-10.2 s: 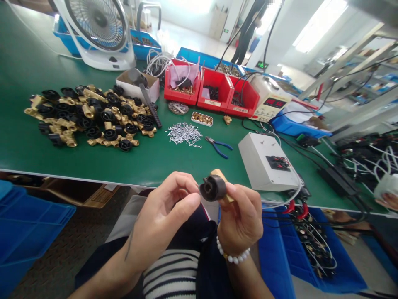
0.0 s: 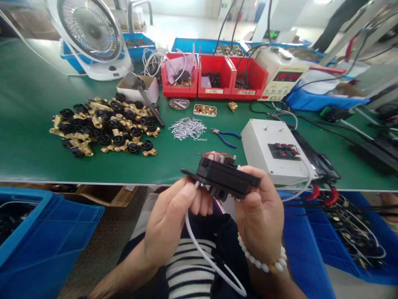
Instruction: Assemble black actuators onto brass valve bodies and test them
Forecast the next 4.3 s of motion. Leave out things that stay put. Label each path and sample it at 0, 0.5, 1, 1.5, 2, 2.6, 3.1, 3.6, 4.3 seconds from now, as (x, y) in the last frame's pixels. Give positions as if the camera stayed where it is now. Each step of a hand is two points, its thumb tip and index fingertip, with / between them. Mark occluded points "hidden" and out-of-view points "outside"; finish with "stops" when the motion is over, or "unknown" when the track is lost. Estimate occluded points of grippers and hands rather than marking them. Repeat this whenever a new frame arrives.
black actuator with white lead: (224, 176) (227, 179) (222, 172) (224, 173) (231, 177) (234, 179) (230, 185) (192, 162) (177, 160)
left hand: (191, 181)/(195, 213) (191, 182)/(200, 209) (193, 180)/(199, 204) (196, 189)/(205, 212) (202, 196)/(212, 209) (208, 197)/(221, 190) (205, 194)/(219, 188) (182, 168)/(186, 178) (222, 210)/(224, 202)
right hand: (250, 193)/(239, 170) (250, 200)/(246, 172) (243, 188)/(246, 171) (248, 186)/(237, 170) (245, 183)/(244, 165) (244, 203)/(254, 153) (232, 213)/(263, 161) (213, 224)/(200, 192) (233, 224)/(219, 216)

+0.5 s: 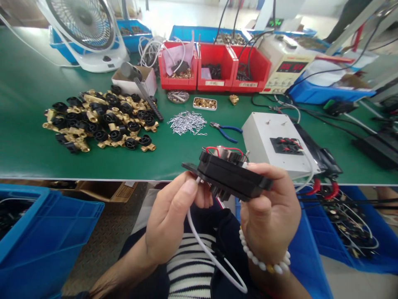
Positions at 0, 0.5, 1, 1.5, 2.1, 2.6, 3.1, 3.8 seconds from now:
black actuator with white lead: (230, 174) (224, 167) (227, 168) (234, 173) (238, 174) (233, 180) (192, 157) (176, 155)
left hand: (191, 177)/(202, 206) (193, 176)/(200, 200) (197, 185)/(207, 208) (204, 192)/(214, 205) (210, 193)/(223, 186) (206, 189)/(221, 183) (182, 163)/(186, 174) (223, 206)/(225, 197)
right hand: (255, 196)/(250, 167) (247, 183)/(250, 166) (252, 181)/(240, 164) (249, 178)/(248, 159) (249, 199)/(260, 146) (236, 210)/(270, 155) (214, 220)/(201, 188) (234, 220)/(220, 211)

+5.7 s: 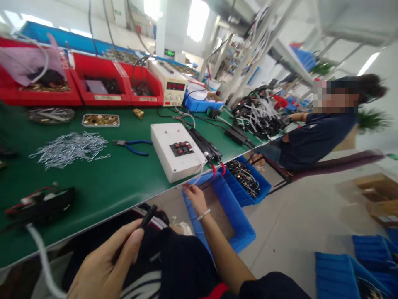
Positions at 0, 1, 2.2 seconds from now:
white test cable with black connector: (200, 174) (178, 178) (169, 177)
right hand: (183, 185)/(184, 186) (168, 202)/(163, 201) (155, 208)/(154, 206)

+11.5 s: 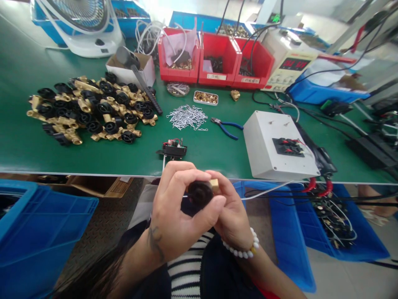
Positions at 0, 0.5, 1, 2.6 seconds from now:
brass valve body with black round cap: (201, 193) (210, 186) (209, 186) (199, 196)
black actuator with white lead: (174, 149) (176, 149) (179, 149) (185, 165)
left hand: (215, 192)/(209, 181) (183, 150)/(170, 133) (187, 151)/(178, 132) (177, 172)/(177, 135)
right hand: (207, 198)/(207, 173) (215, 192)/(213, 168) (221, 194)/(208, 170) (210, 205)/(200, 180)

